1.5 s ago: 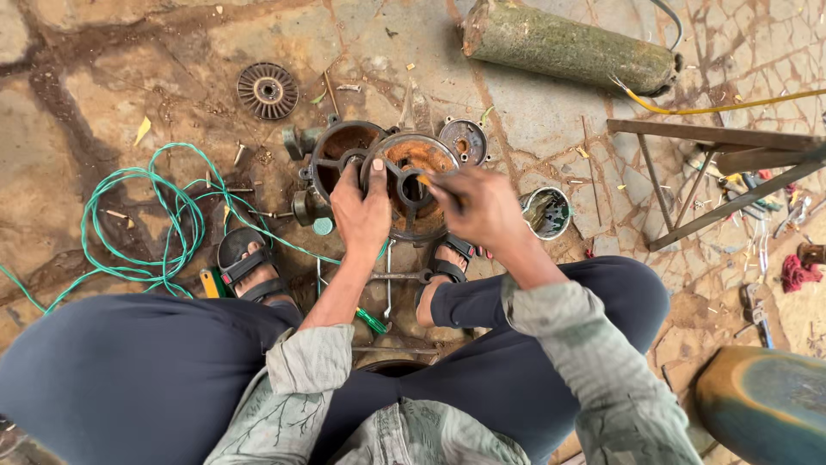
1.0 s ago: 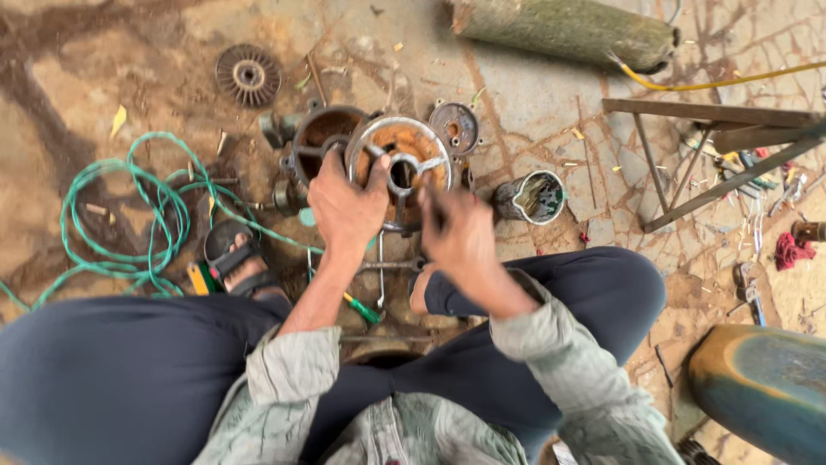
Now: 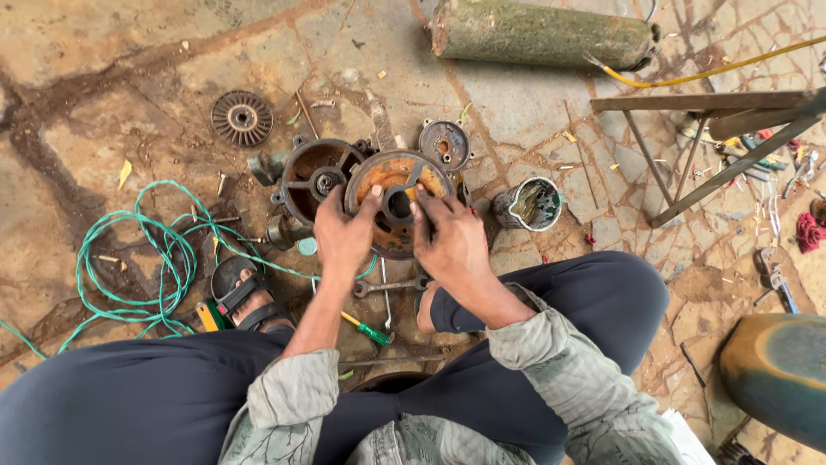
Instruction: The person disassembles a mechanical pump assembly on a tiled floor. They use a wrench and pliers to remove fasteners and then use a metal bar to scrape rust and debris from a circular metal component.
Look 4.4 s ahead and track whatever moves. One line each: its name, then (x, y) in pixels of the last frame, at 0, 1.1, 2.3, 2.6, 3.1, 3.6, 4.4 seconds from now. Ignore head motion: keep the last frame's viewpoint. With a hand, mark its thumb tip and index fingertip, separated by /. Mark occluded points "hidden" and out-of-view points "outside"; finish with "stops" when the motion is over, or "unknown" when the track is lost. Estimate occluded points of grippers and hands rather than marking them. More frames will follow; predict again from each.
rusty round three-spoke pump cover: (400, 204) (399, 211) (396, 206) (387, 209) (368, 208) stops
yellow-handled scraper blade: (419, 207) (405, 206) (415, 179) (423, 179) (425, 211) (426, 195) (424, 200)
left hand: (383, 192)/(360, 196) (384, 197)/(359, 189) (380, 195)/(355, 192) (376, 200)/(354, 192) (360, 199)/(318, 169) (362, 197)/(330, 169) (356, 188)/(327, 155)
right hand: (418, 210)/(419, 188) (406, 211)/(406, 189) (402, 185)/(415, 169) (420, 184)/(416, 166) (419, 213)/(419, 199) (422, 194)/(420, 180) (418, 198)/(413, 178)

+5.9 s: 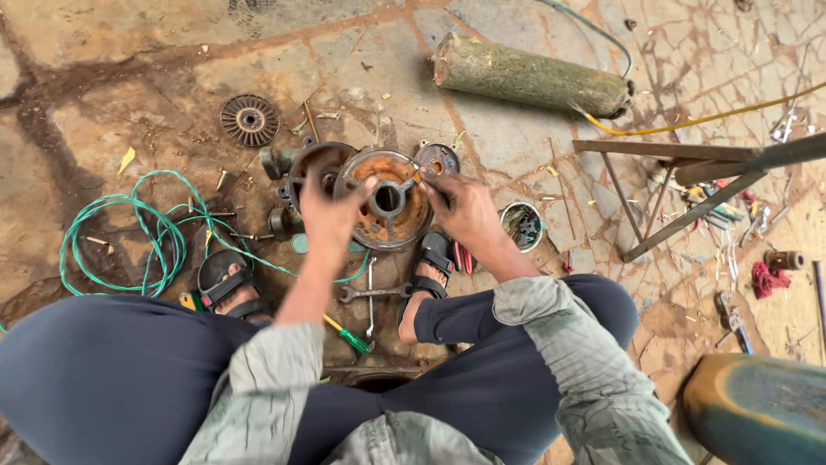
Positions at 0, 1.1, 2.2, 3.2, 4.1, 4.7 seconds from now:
yellow-handled scraper blade: (430, 189) (441, 208) (438, 176) (435, 197) (436, 192) (427, 193)
left hand: (380, 193)/(346, 163) (382, 189)/(352, 150) (385, 190)/(360, 148) (385, 193)/(354, 155) stops
right hand: (425, 188)/(425, 178) (434, 205)/(432, 190) (438, 188)/(430, 173) (430, 194)/(427, 181) stops

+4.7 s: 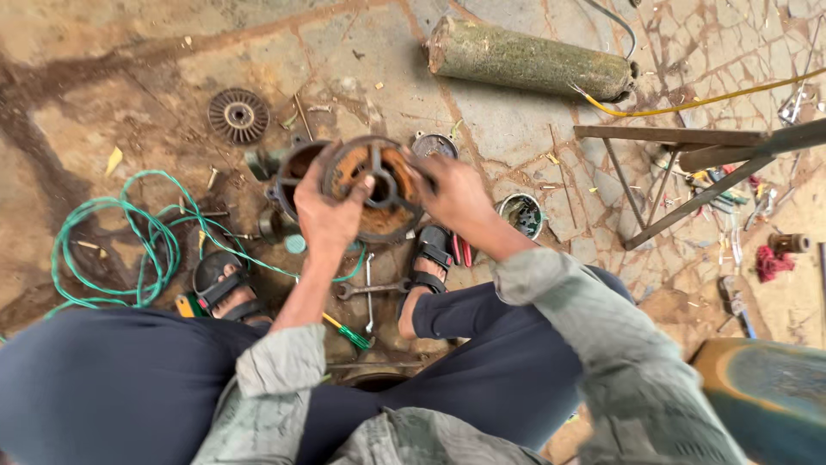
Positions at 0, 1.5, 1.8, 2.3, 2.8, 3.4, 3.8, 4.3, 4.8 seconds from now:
rusty round three-spoke pump cover: (374, 189) (386, 186) (386, 186) (388, 187) (387, 190) (401, 192) (407, 201) (401, 200) (397, 201)
yellow-handled scraper blade: (419, 173) (432, 184) (437, 188) (438, 187) (427, 175) (418, 165) (410, 173) stops
left hand: (376, 177)/(346, 139) (381, 172)/(349, 145) (381, 171)/(350, 143) (383, 173)/(351, 145) (386, 179)/(351, 150) (374, 184)/(343, 176) (384, 176)/(369, 163) (380, 170)/(362, 155) (373, 179)/(361, 168)
right hand: (420, 178)/(412, 158) (430, 184)/(429, 169) (437, 191)/(432, 170) (434, 182)/(436, 172) (423, 174)/(419, 158) (413, 169)/(425, 155) (408, 181)/(414, 161) (408, 186)/(408, 168) (407, 179)/(408, 166)

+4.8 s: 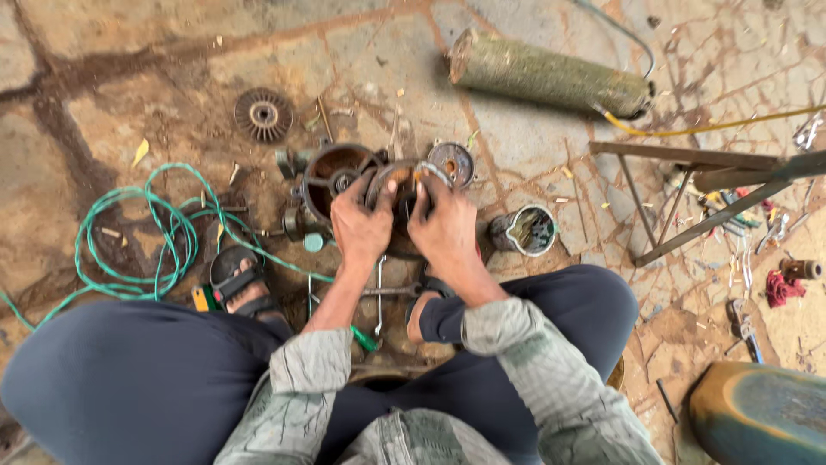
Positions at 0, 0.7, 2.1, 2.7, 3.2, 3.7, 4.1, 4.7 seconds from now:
rusty round three-spoke pump cover: (410, 209) (410, 205) (394, 201) (397, 191) (405, 190) (400, 197) stops
yellow-handled scraper blade: (422, 187) (420, 182) (444, 198) (441, 204) (444, 187) (444, 204) (443, 199) (446, 193)
left hand: (388, 188)/(376, 175) (386, 178)/(373, 165) (379, 190)/(339, 173) (401, 170)/(363, 140) (412, 181)/(381, 149) stops
right hand: (422, 188)/(423, 176) (421, 189)/(424, 167) (444, 202)/(441, 184) (442, 211)/(445, 199) (443, 190)/(445, 182) (441, 204)/(441, 193) (441, 202)/(442, 191) (440, 191)/(442, 173)

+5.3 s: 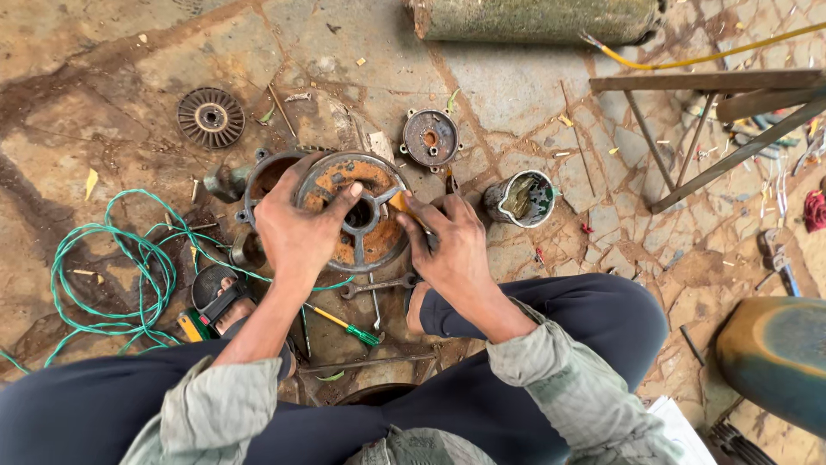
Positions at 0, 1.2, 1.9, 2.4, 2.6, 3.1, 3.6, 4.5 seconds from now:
left hand: (357, 190)/(318, 156) (356, 193)/(322, 161) (357, 189)/(321, 157) (357, 189)/(322, 156) (356, 195)/(321, 164) (354, 192)/(317, 160) (357, 191)/(318, 161) (348, 209)/(320, 201)

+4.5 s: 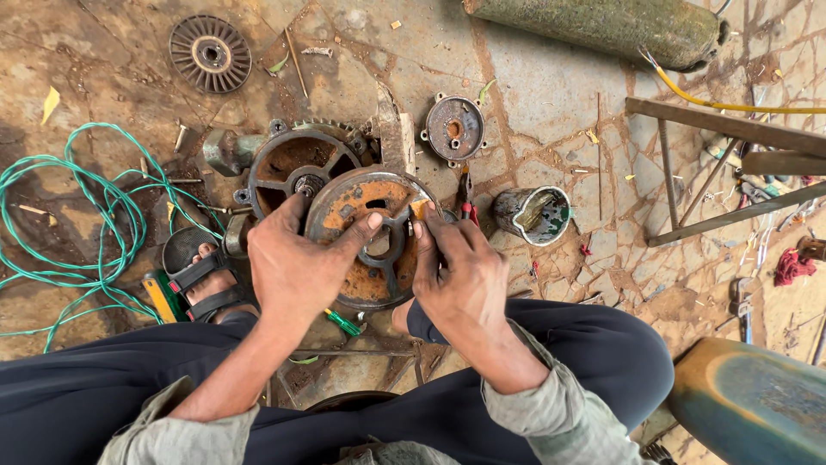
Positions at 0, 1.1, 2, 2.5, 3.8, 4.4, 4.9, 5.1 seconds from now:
rusty round three-spoke pump cover: (374, 238) (375, 241) (371, 238) (372, 239) (378, 232) (367, 223) (367, 227) (364, 221)
yellow-handled scraper blade: (425, 223) (460, 209) (449, 206) (449, 208) (429, 216) (429, 223) (425, 213) (424, 206)
left hand: (376, 218)/(340, 198) (374, 224)/(336, 218) (372, 219)/(337, 203) (370, 222)/(333, 203) (374, 224)/(340, 204) (380, 208)/(334, 146) (380, 207)/(348, 149) (380, 210)/(349, 151)
right hand: (424, 235)/(428, 212) (446, 205)/(446, 196) (434, 203)/(440, 203) (440, 204)/(443, 199) (434, 234)/(430, 201) (433, 241)/(433, 213) (433, 229)/(427, 199) (430, 218)/(423, 194)

